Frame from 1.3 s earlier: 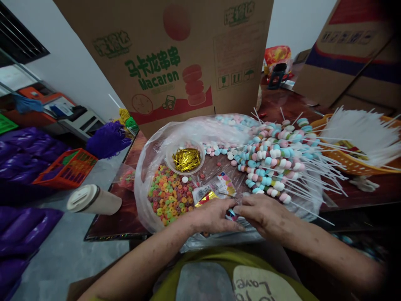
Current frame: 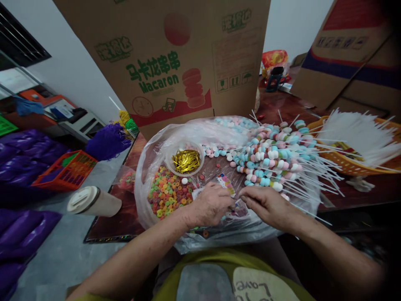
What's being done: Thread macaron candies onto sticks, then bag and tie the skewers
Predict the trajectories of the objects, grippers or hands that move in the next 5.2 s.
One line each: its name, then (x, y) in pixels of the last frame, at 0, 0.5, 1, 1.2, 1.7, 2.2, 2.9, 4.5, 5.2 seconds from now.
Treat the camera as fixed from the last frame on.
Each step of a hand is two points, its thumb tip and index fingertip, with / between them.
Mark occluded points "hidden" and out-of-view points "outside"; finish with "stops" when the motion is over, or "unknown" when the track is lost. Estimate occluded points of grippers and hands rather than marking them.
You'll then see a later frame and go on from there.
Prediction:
macaron candy skewer: (219, 216) (215, 227) (209, 219) (197, 230) (180, 234) (163, 218) (175, 210) (181, 197) (185, 185)
printed clear candy bag: (226, 214) (217, 225) (211, 215) (200, 226) (180, 234) (163, 218) (175, 210) (181, 197) (185, 185)
gold twist tie: hidden hidden hidden hidden hidden (182, 160) (183, 191) (199, 179) (187, 206)
left hand: (228, 207)/(233, 211) (225, 212)/(224, 223) (215, 207)/(214, 217) (214, 216)/(214, 226) (200, 226)/(196, 233) (165, 203)/(170, 211) (177, 187)/(183, 192) (182, 189)/(188, 184) (182, 203)/(193, 197)
right hand: (243, 197)/(242, 205) (237, 184)/(239, 192) (213, 209)/(220, 216) (212, 200)/(219, 205) (203, 221)/(199, 221) (183, 164)/(185, 165) (186, 191)/(191, 197) (196, 195)/(197, 200) (184, 205)/(195, 222)

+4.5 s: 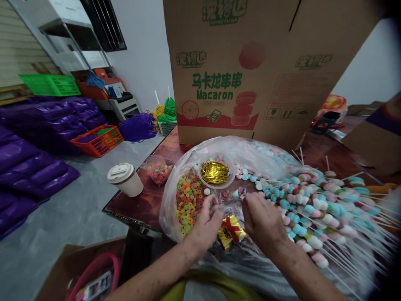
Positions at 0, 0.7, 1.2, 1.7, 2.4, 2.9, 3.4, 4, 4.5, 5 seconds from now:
macaron candy skewer: (214, 209) (224, 199) hidden hidden hidden hidden hidden hidden hidden hidden
printed clear candy bag: (214, 209) (224, 199) hidden hidden hidden hidden hidden hidden hidden hidden
gold twist tie: (241, 199) (222, 221) hidden hidden hidden hidden hidden hidden hidden hidden
printed clear candy bag: hidden hidden hidden (253, 216) (248, 235) (251, 220) (250, 221) (245, 224) (248, 222) (259, 238)
macaron candy skewer: hidden hidden hidden hidden hidden (330, 205) (314, 221) (292, 241) (284, 236) (274, 245)
left hand: (222, 203)/(222, 198) (220, 217)/(226, 214) (237, 221)/(233, 225) (252, 210)/(248, 213) (244, 243)/(240, 247) (241, 224)/(239, 236) (236, 221)/(239, 227) (233, 220)/(233, 230) (233, 218)/(232, 228) (242, 227)/(234, 234)
right hand: (236, 215)/(233, 220) (223, 220)/(226, 243) unknown

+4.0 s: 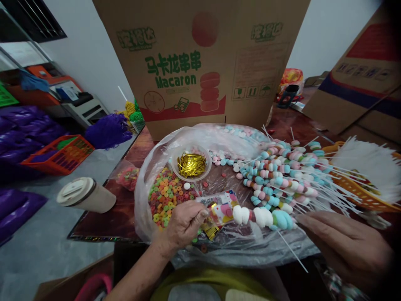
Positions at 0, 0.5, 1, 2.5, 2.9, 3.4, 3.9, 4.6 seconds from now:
printed clear candy bag: (218, 213) (221, 210) (233, 223) (227, 236) (234, 236) (216, 233) (222, 244) (232, 229)
macaron candy skewer: (263, 217) (257, 213) (249, 225) (236, 235) (236, 236) (225, 233) (230, 237) (232, 231)
left hand: (205, 213)/(208, 223) (205, 211)/(207, 221) (216, 217)/(211, 225) (233, 268)/(225, 244) (251, 269)/(248, 213) (217, 265)/(211, 243) outside/(215, 265) (241, 255)/(238, 220)
right hand: (309, 232)/(289, 221) (303, 230)/(285, 219) (293, 230)/(277, 225) (278, 236)/(265, 238) (261, 238)/(252, 242) (263, 233)/(251, 231) (269, 229)/(253, 224) (245, 234)/(239, 238)

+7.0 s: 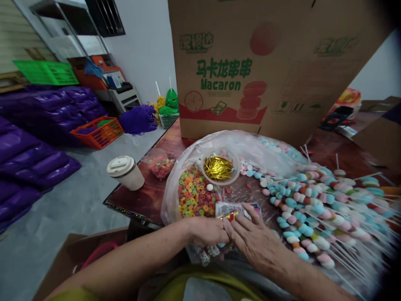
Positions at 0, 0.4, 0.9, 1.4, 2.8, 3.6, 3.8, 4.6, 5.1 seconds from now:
printed clear candy bag: (213, 247) (209, 219) (207, 205) (212, 225) (239, 223) (253, 232) (246, 228) (233, 233) (229, 248)
macaron candy skewer: (213, 247) (206, 219) (204, 208) (210, 226) (239, 223) (253, 232) (246, 228) (233, 233) (229, 245)
gold twist tie: hidden hidden hidden hidden (270, 199) (278, 208) (282, 205) (239, 210) (236, 219)
left hand: (238, 240)/(230, 246) (210, 221)/(210, 224) (206, 209)/(206, 216) (212, 227)/(212, 228) (251, 203)/(244, 203) (264, 208)/(254, 206) (257, 206)/(249, 206) (241, 210)/(237, 222) (239, 218)/(233, 217)
right hand: (238, 239)/(224, 230) (215, 217)/(224, 229) (220, 195)/(217, 211) (219, 232)/(222, 243) (273, 205)/(272, 214) (280, 213)/(281, 219) (285, 207)/(283, 210) (247, 215)/(258, 192) (237, 221)/(242, 236)

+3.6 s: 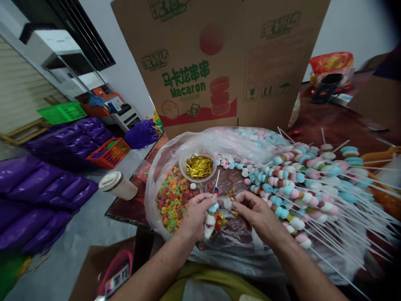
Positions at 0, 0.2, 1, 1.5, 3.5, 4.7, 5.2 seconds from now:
printed clear candy bag: (210, 222) (206, 220) (194, 226) (187, 239) hidden hidden hidden
macaron candy skewer: (210, 222) (206, 220) (194, 226) (187, 236) hidden hidden hidden
gold twist tie: (232, 196) (240, 193) (201, 204) (195, 212) hidden hidden hidden
printed clear candy bag: hidden hidden hidden hidden (227, 202) (227, 211) (216, 215)
macaron candy skewer: hidden hidden hidden hidden (265, 219) (272, 222) (256, 231)
left hand: (218, 198)/(216, 199) (215, 198)/(212, 199) (198, 204)/(199, 215) (194, 211)/(196, 212) (220, 195)/(222, 199) (212, 218)/(219, 221) (200, 220)/(208, 222)
right hand: (231, 201)/(237, 207) (240, 194)/(242, 198) (207, 207)/(219, 185) (194, 214)/(201, 227) (282, 238)/(282, 219) (295, 248)/(291, 251) (302, 265)/(280, 243)

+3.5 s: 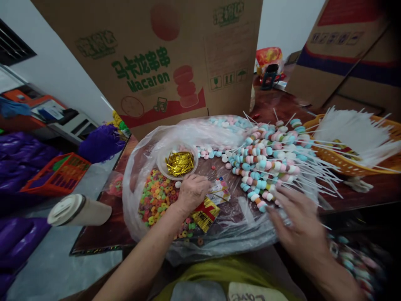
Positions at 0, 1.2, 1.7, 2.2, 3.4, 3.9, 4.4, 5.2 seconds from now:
printed clear candy bag: (217, 191) (219, 199) (210, 206) (223, 224) (207, 238) (209, 237) (213, 221) (213, 227)
macaron candy skewer: (254, 195) (256, 196) (249, 207) (238, 221) (220, 235) (217, 235) (221, 219) (222, 226)
left hand: (209, 186)/(211, 189) (207, 210)/(214, 211) (196, 217)/(204, 216) (225, 249)/(218, 216) (205, 279)/(202, 256) (214, 279)/(215, 249) (213, 248)/(215, 203) (217, 244)/(209, 226)
right hand: (270, 206)/(267, 189) (278, 211)/(275, 214) (290, 222)/(270, 210) (272, 219)/(261, 219) (248, 229)/(242, 232) (241, 233)/(234, 234) (251, 215)/(247, 224) (251, 222)/(245, 229)

